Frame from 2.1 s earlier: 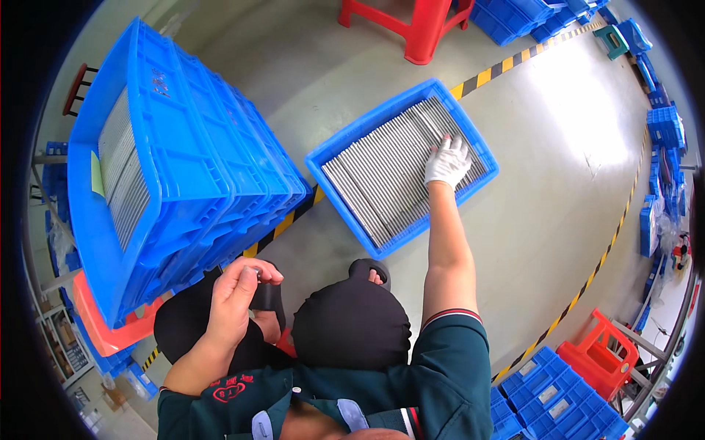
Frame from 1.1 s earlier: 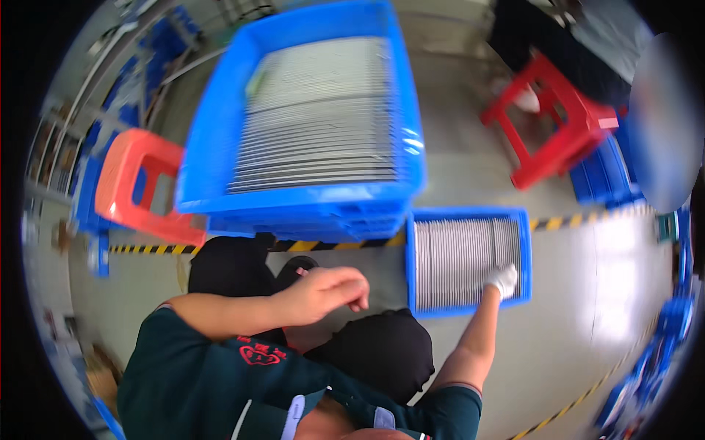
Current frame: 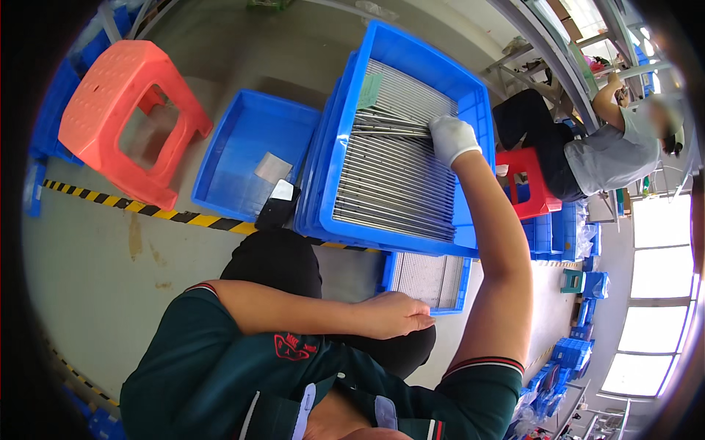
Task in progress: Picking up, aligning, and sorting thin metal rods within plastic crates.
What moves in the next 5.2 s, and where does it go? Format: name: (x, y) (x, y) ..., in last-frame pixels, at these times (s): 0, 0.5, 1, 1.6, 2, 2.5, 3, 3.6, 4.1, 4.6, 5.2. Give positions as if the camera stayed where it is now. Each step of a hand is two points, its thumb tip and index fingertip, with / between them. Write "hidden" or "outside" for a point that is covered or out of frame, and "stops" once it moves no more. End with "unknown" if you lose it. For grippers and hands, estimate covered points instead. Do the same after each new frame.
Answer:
bundle of thin metal rods: (397, 128) (422, 132) (465, 148) (472, 185) (476, 192) (491, 196) (520, 300) (476, 288) (454, 300) (450, 303) (438, 297)
left hand: (433, 321)/(419, 325) (439, 321)/(425, 328) (444, 316)/(431, 319) (279, 214)/(274, 208) (284, 221)/(282, 215) (222, 195)/(224, 196) (213, 207)/(234, 202) (418, 306)/(408, 302) (429, 284)/(417, 288) (426, 284)/(422, 287) (426, 272)/(418, 272)
right hand: (442, 135)/(439, 133) (475, 138)/(472, 137) (502, 127)/(506, 127) (512, 204)/(518, 203) (509, 217)/(517, 215) (496, 242)/(502, 246) (490, 330)/(478, 331) (458, 319)/(461, 318) (451, 331)/(453, 334) (445, 333)/(446, 332) (436, 330)/(439, 331)

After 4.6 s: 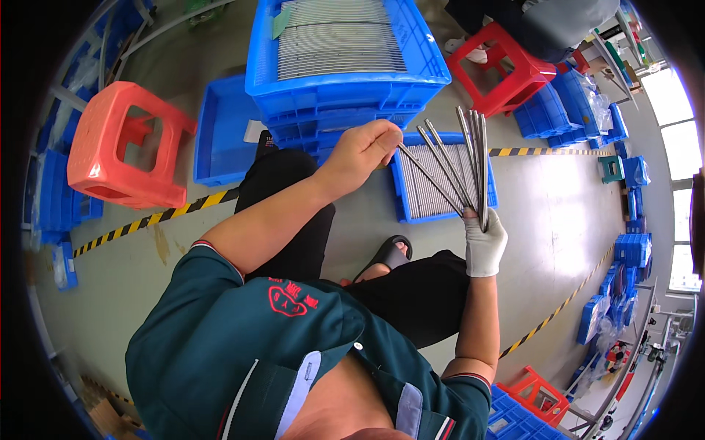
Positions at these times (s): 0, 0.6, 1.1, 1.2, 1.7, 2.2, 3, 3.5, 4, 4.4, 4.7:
bundle of thin metal rods: (457, 172) (440, 168) (435, 169) (435, 169) (428, 168) (427, 171) (415, 183) (407, 183) (404, 189) (398, 191) (397, 188)
left hand: (398, 135)/(401, 145) (390, 121)/(389, 131) (386, 121)/(387, 136) (386, 122)/(386, 138) (384, 117)/(388, 130) (388, 120)/(386, 137) (386, 124)/(383, 140) (383, 124)/(381, 135) (382, 121)/(389, 131) (382, 131)/(383, 139) (379, 122)/(380, 133)
right hand: (465, 207)/(470, 210) (453, 205)/(460, 210) (455, 203)/(470, 211) (457, 202)/(473, 210) (449, 204)/(463, 213) (452, 209)/(465, 217) (433, 218)/(429, 222) (430, 216)/(427, 227) (434, 219)/(423, 251) (429, 219)/(419, 251) (428, 216)/(418, 247)

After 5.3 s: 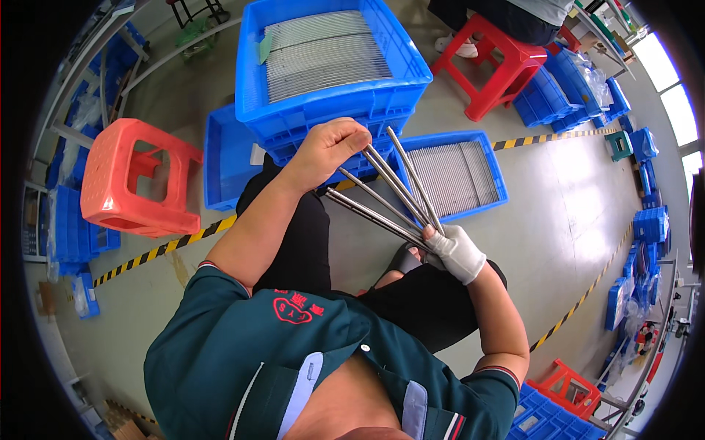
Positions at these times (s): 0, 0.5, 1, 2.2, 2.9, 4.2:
bundle of thin metal rods: (394, 198) (389, 204) (380, 210) (424, 210) (381, 212) (466, 123)
left hand: (369, 134)/(368, 146) (363, 121)/(363, 138) (372, 138)/(372, 149) (366, 179)/(368, 200) (403, 147)/(386, 148) (294, 58)/(287, 57)
right hand: (423, 224)/(422, 250) (416, 231)/(419, 253) (416, 236)/(419, 262) (518, 170)/(497, 177) (383, 249)/(387, 255) (468, 160)/(457, 182)

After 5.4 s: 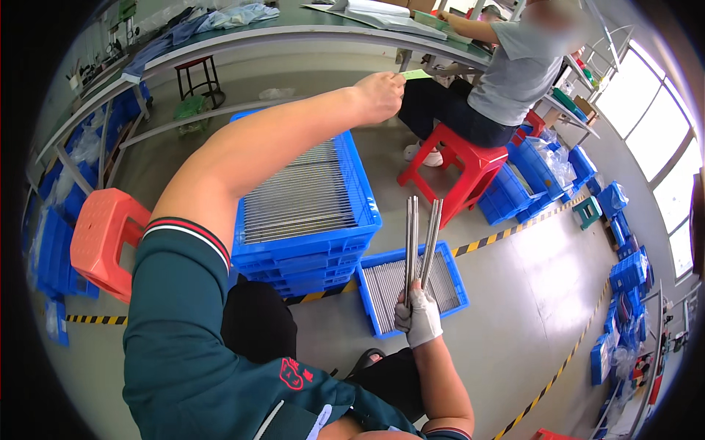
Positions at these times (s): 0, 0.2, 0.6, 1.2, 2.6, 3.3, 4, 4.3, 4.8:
bundle of thin metal rods: (419, 251) (421, 253) (434, 248) (457, 241) (403, 281) (423, 279) (413, 284) (406, 288) (403, 289)
green paper slip: (415, 75) (429, 70) (447, 76) (457, 49) (457, 49) hidden hidden hidden hidden
left hand: (385, 105)/(382, 101) (399, 100)/(396, 95) (418, 104)/(415, 99) (453, 119)/(442, 112) (352, 258)/(350, 263) (383, 239)/(381, 245) (366, 235)/(366, 249) (366, 245)/(362, 260) (364, 234)/(362, 250)
right hand: (418, 280)/(404, 299) (420, 280)/(404, 299) (431, 280)/(417, 297) (451, 274)/(438, 284) (411, 318)/(411, 319) (431, 314)/(432, 316) (426, 319)/(435, 325) (420, 323)/(430, 327) (417, 324)/(421, 326)

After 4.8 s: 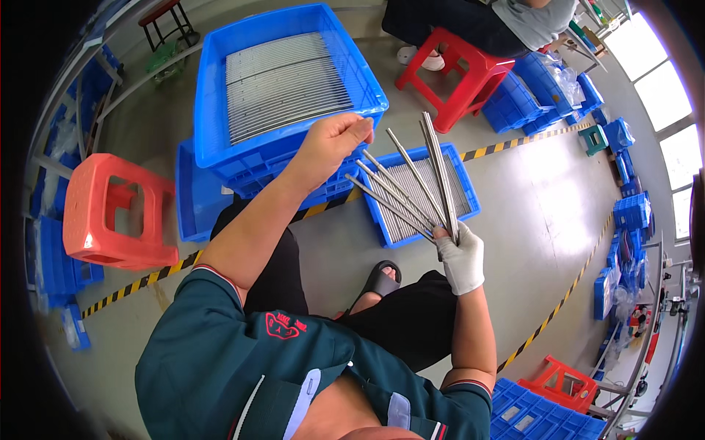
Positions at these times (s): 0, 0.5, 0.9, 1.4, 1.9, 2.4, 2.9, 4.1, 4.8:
bundle of thin metal rods: (416, 189) (404, 198) (403, 201) (392, 206) (385, 208) (382, 204) (365, 227) (414, 182) (430, 188)
left hand: (370, 122)/(368, 143) (375, 141)/(369, 152) (367, 127)/(366, 146) (367, 143)/(367, 157) (369, 135)/(362, 155) (366, 143)/(361, 156) (365, 135)/(361, 156) (384, 156)/(385, 161) (369, 178)/(368, 190)
right hand: (434, 229)/(439, 232) (425, 236)/(419, 245) (431, 240)/(416, 235) (422, 247)/(407, 248) (414, 249)/(401, 251) (408, 247)/(400, 249) (400, 259)/(392, 267) (398, 178)/(411, 179) (424, 189)/(439, 184)

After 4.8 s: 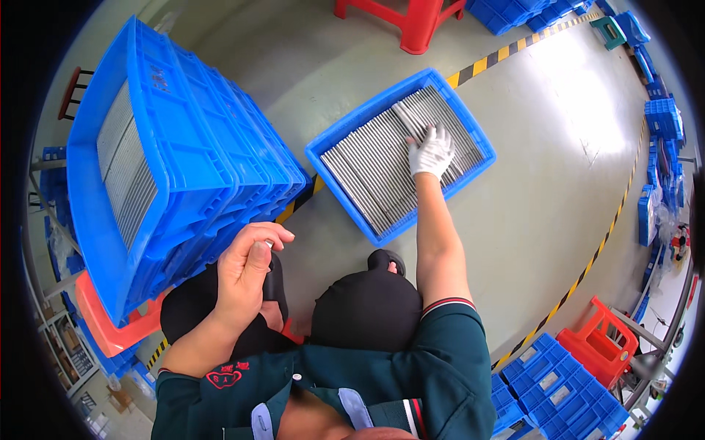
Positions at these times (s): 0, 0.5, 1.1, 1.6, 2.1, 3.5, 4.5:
bundle of thin metal rods: hidden hidden hidden hidden hidden (192, 160) (140, 143)
left hand: (265, 241)/(279, 247) (268, 252)/(281, 260) (269, 265)/(280, 275) (263, 270)/(277, 278) (251, 295)/(262, 299) (262, 399)/(268, 373) (300, 386)/(301, 355)
right hand: (410, 138)/(430, 126) (409, 139)/(433, 125) (401, 147)/(424, 134) (423, 147)/(422, 148) (438, 156)/(437, 158) (203, 115)/(196, 112) (100, 90)/(106, 85)

